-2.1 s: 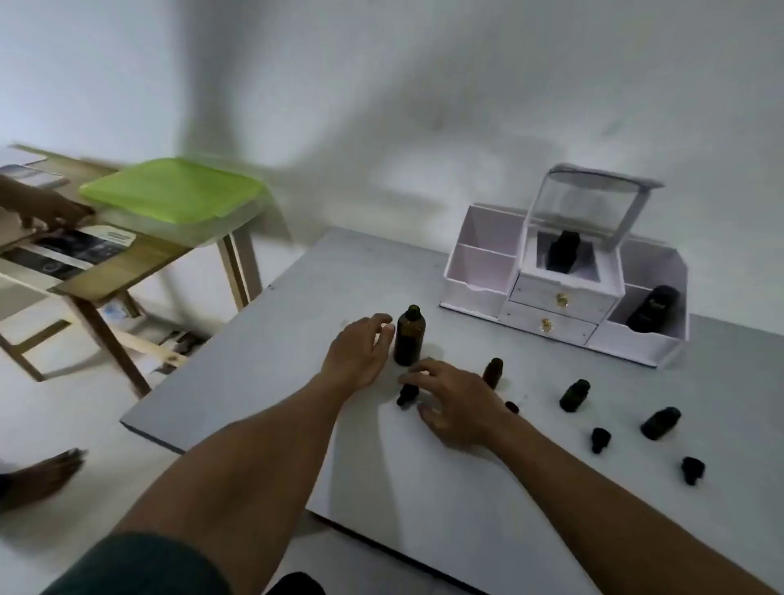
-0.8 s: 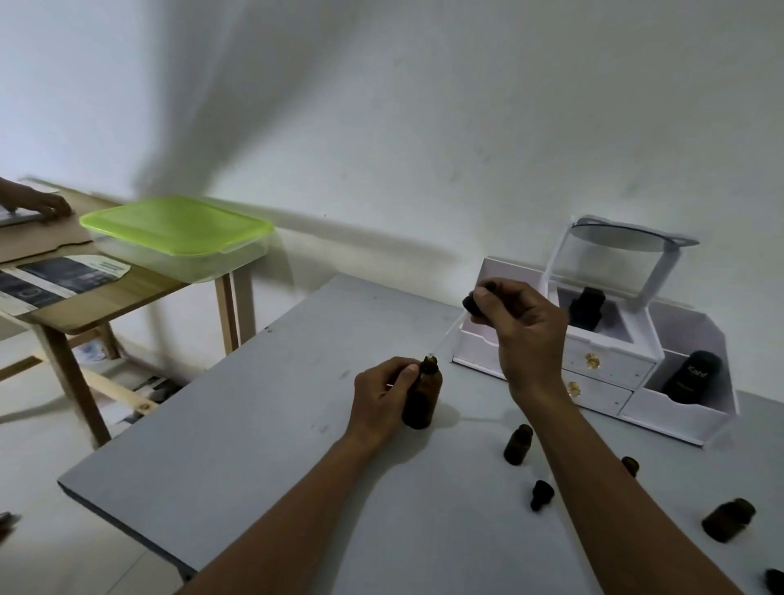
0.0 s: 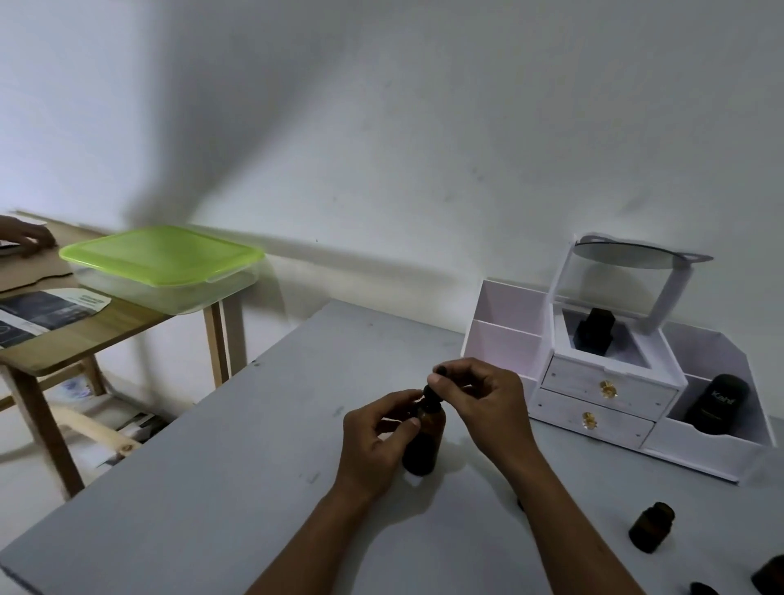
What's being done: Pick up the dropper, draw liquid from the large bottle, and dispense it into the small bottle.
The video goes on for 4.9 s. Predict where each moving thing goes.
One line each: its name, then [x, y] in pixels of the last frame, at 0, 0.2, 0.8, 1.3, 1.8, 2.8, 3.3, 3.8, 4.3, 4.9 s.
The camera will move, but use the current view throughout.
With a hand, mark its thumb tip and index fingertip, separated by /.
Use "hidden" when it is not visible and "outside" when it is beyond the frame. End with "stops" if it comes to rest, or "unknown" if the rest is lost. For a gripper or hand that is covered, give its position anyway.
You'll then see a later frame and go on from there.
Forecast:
long glass dropper with black cap: [434, 391] [433, 397] [435, 401] [434, 401] [447, 363] [610, 405] [608, 416] [600, 419] [596, 421] [554, 357]
left hand: [413, 414]/[420, 390] [419, 417]/[425, 391] [429, 422]/[427, 394] [430, 423]/[426, 394] [430, 425]/[428, 395] [552, 494]/[526, 441] [552, 496]/[534, 455] [549, 495]/[537, 460] [549, 493]/[539, 460] [470, 490]/[453, 454]
right hand: [434, 379]/[435, 374] [432, 383]/[432, 376] [434, 384]/[433, 382] [434, 384]/[433, 383] [444, 347]/[445, 346] [612, 388]/[614, 384] [608, 398]/[613, 394] [598, 399]/[605, 397] [596, 402]/[607, 401] [561, 342]/[565, 333]

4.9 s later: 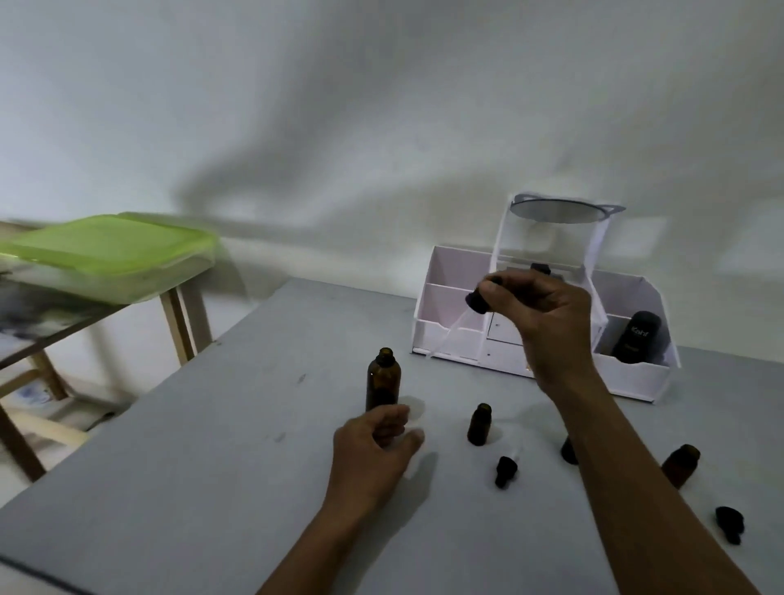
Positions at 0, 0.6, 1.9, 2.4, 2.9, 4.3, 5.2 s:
long glass dropper with black cap: [478, 301] [416, 300] [384, 357] [416, 292] [518, 310] [507, 356] [418, 301]
left hand: [420, 429]/[406, 402] [385, 396]/[362, 363] [393, 391]/[377, 365] [389, 395]/[362, 362] [461, 447]/[443, 415] [494, 429]/[476, 400] [390, 401]/[362, 373]
right hand: [485, 288]/[485, 278] [419, 288]/[419, 284] [385, 337]/[383, 337] [418, 277]/[420, 274] [520, 295]/[522, 289] [508, 340]/[509, 337] [423, 288]/[422, 283]

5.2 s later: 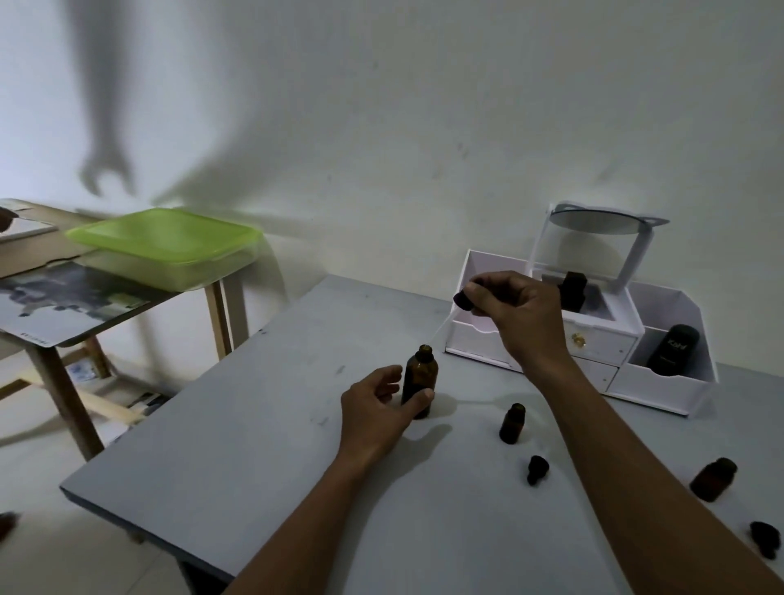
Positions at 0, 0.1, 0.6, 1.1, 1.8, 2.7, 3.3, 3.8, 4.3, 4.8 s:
long glass dropper with black cap: [464, 299] [458, 303] [425, 351] [426, 352] [452, 278] [563, 341] [548, 358] [544, 363] [546, 330] [465, 288]
left hand: [431, 392]/[402, 366] [437, 391]/[410, 362] [436, 389]/[417, 361] [436, 390]/[416, 363] [429, 400]/[400, 370] [529, 428]/[500, 393] [526, 427]/[507, 398] [525, 426]/[512, 402] [531, 432]/[506, 399] [406, 419]/[388, 393]
right hand: [470, 288]/[469, 282] [462, 291]/[461, 287] [422, 337]/[424, 331] [425, 335]/[425, 335] [454, 263]/[455, 265] [565, 324]/[569, 321] [551, 343]/[552, 342] [547, 348]/[548, 346] [549, 315]/[550, 312] [472, 275]/[473, 272]

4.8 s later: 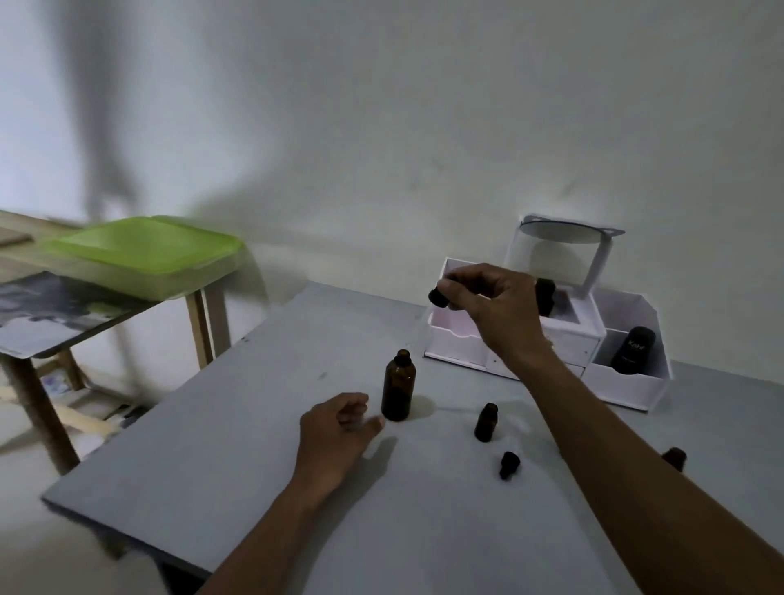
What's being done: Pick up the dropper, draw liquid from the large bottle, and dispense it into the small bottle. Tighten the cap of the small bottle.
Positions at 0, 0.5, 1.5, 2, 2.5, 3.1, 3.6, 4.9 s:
long glass dropper with black cap: [439, 296] [417, 321] [404, 353] stops
short dropper with black cap: [510, 464] [510, 464] [510, 464] [507, 462] [514, 379] [492, 410] stops
left hand: [385, 421]/[368, 396] [408, 400]/[387, 372] [431, 432]/[420, 416] [474, 427]/[462, 403] [497, 427]/[475, 394] [497, 426]/[490, 404] stops
right hand: [444, 283]/[444, 281] [416, 309]/[418, 307] [501, 426]/[494, 408] [506, 466]/[489, 453] [512, 383]/[513, 368] [489, 408]/[490, 393] [485, 415]/[492, 396] [481, 409]/[486, 395]

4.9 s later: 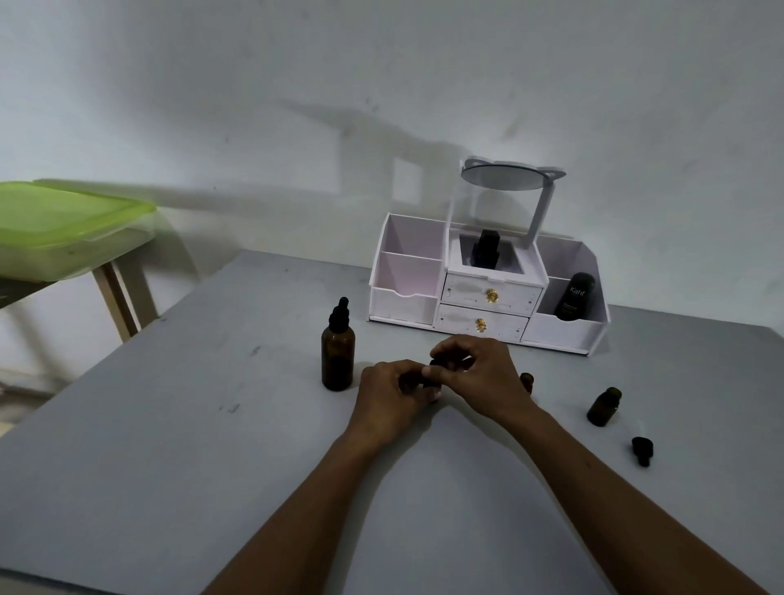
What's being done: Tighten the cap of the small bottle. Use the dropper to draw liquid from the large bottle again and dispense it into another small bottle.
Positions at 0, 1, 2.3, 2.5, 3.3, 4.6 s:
long glass dropper with black cap: [339, 319] [339, 319] [339, 321] [339, 321] [377, 214] [569, 322]
left hand: [441, 386]/[435, 365] [434, 403]/[418, 363] [350, 356]/[332, 321] [350, 356]/[330, 320] [341, 367]/[305, 326] [541, 402]/[513, 364]
right hand: [426, 369]/[431, 355] [425, 343]/[429, 315] [333, 305]/[335, 303] [338, 304]/[335, 305] [382, 195]/[380, 197] [574, 307]/[573, 303]

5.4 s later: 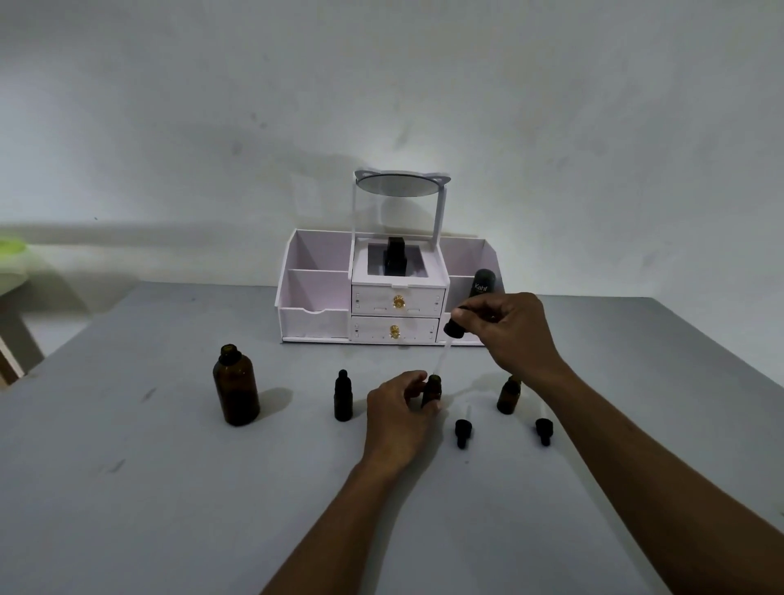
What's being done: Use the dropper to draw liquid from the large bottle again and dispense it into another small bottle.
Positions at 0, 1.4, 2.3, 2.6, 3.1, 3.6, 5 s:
long glass dropper with black cap: [456, 328] [236, 286] [227, 352] [227, 352] [223, 351] [265, 236] [451, 333]
left hand: [439, 400]/[421, 368] [228, 403]/[204, 376] [242, 394]/[222, 366] [242, 394]/[223, 366] [243, 393]/[222, 366] [279, 441]/[256, 415] [440, 399]/[428, 372]
right hand: [457, 311]/[456, 308] [237, 269]/[238, 262] [221, 337]/[223, 333] [224, 336]/[224, 339] [218, 332]/[221, 329] [268, 215]/[268, 212] [450, 318]/[453, 317]

